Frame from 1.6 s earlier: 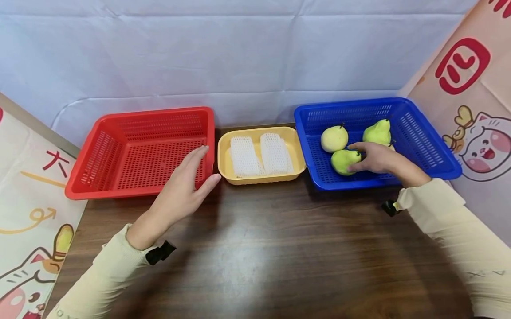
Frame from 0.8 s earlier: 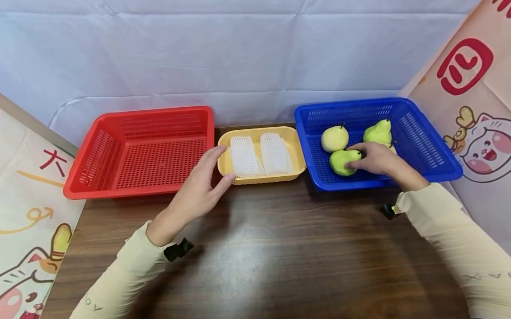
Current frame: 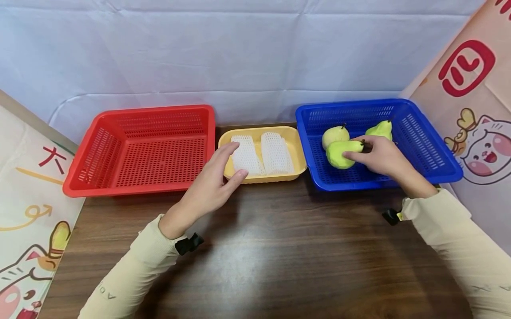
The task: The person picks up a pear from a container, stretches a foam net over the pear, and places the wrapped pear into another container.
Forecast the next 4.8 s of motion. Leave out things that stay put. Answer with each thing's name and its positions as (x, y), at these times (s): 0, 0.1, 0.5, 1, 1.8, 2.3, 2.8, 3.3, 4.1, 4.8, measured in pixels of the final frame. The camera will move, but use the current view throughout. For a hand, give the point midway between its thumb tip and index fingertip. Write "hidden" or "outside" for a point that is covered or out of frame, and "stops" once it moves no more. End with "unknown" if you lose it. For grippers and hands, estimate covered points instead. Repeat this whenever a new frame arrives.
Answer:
green pear: (343, 153) (343, 153) (345, 151) (346, 153) (305, 171) (294, 170) (281, 188) (272, 204) (268, 212) (269, 213)
left hand: (249, 157) (251, 156) (257, 154) (274, 152) (302, 163) (299, 165) (288, 185) (280, 201) (277, 210) (277, 211)
right hand: (351, 149) (350, 148) (352, 143) (353, 144) (315, 164) (307, 164) (292, 184) (282, 201) (277, 211) (278, 213)

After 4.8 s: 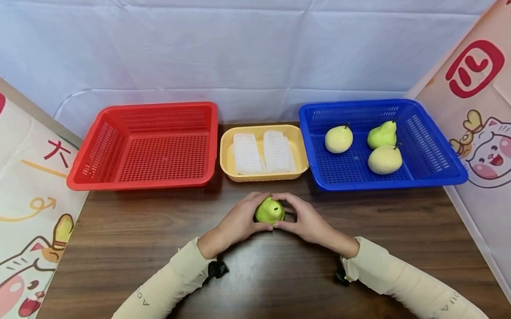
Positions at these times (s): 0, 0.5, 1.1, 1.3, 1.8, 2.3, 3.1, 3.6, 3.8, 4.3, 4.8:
left hand: (278, 210) (278, 210) (277, 210) (276, 210) (267, 207) (256, 195) (218, 174) stops
right hand: (279, 212) (279, 211) (280, 211) (280, 211) (282, 208) (288, 196) (287, 165) (286, 160) (281, 162) (279, 166) (282, 167)

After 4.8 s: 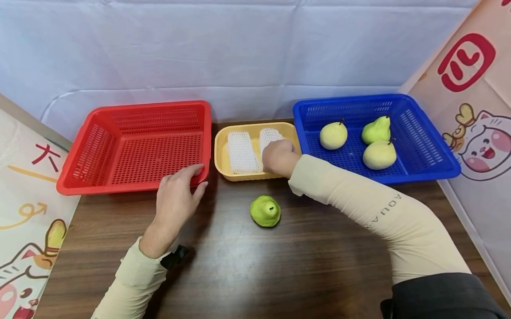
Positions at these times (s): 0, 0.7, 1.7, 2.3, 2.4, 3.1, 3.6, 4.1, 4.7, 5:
white foam net: (270, 142) (268, 142) (269, 143) (265, 146) (266, 146) (258, 170) (255, 176) (266, 183) (268, 191) (252, 196)
left hand: (210, 174) (210, 174) (212, 173) (214, 167) (216, 164) (237, 148) (237, 156) (246, 163) (251, 168) (251, 166)
right hand: (277, 166) (279, 158) (290, 152) (296, 159) (297, 160) (294, 185) (288, 192) (284, 164) (262, 155) (267, 160)

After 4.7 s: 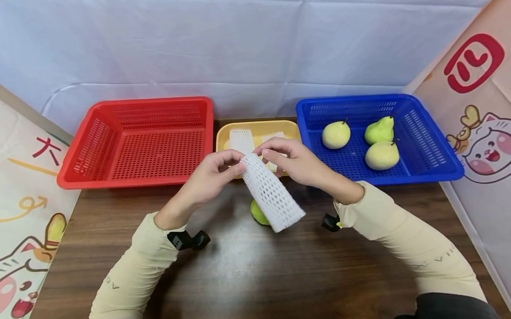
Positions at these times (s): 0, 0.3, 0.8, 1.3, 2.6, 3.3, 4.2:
white foam net: (271, 191) (255, 196) (261, 193) (260, 180) (270, 203) stops
left hand: (253, 166) (253, 165) (251, 162) (245, 154) (258, 184) (260, 192) (259, 192)
right hand: (265, 154) (269, 159) (272, 161) (278, 154) (284, 188) (283, 194) (285, 195)

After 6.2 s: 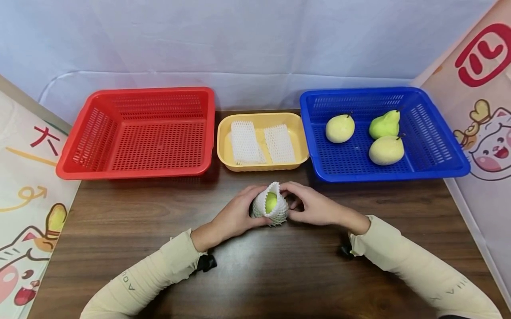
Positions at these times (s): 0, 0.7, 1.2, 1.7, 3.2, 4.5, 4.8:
green pear: (271, 205) (271, 206) (270, 204) (270, 198) (269, 185) (263, 188) (257, 188)
white foam net: (271, 205) (271, 205) (270, 203) (270, 196) (269, 183) (263, 187) (257, 187)
left hand: (277, 204) (274, 205) (274, 206) (273, 203) (272, 183) (268, 183) (261, 184)
right hand: (285, 201) (282, 207) (282, 203) (283, 201) (284, 194) (289, 190) (300, 185)

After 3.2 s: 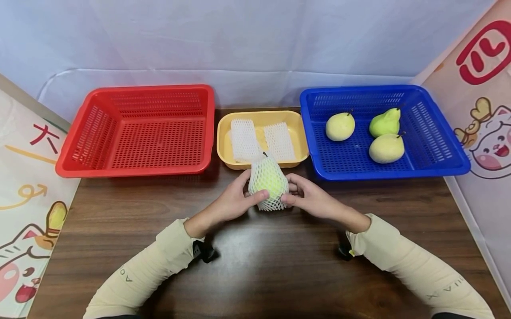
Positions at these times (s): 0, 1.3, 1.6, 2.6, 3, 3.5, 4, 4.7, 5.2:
green pear: (268, 183) (263, 187) (257, 186) (214, 164) (185, 128) (160, 96) (161, 108) (176, 124) (187, 125)
white foam net: (268, 182) (263, 186) (257, 185) (214, 163) (184, 128) (160, 95) (161, 106) (176, 122) (187, 123)
left hand: (272, 182) (268, 182) (261, 182) (217, 162) (190, 124) (166, 91) (170, 103) (187, 121) (198, 121)
right hand: (284, 192) (288, 188) (300, 183) (322, 167) stops

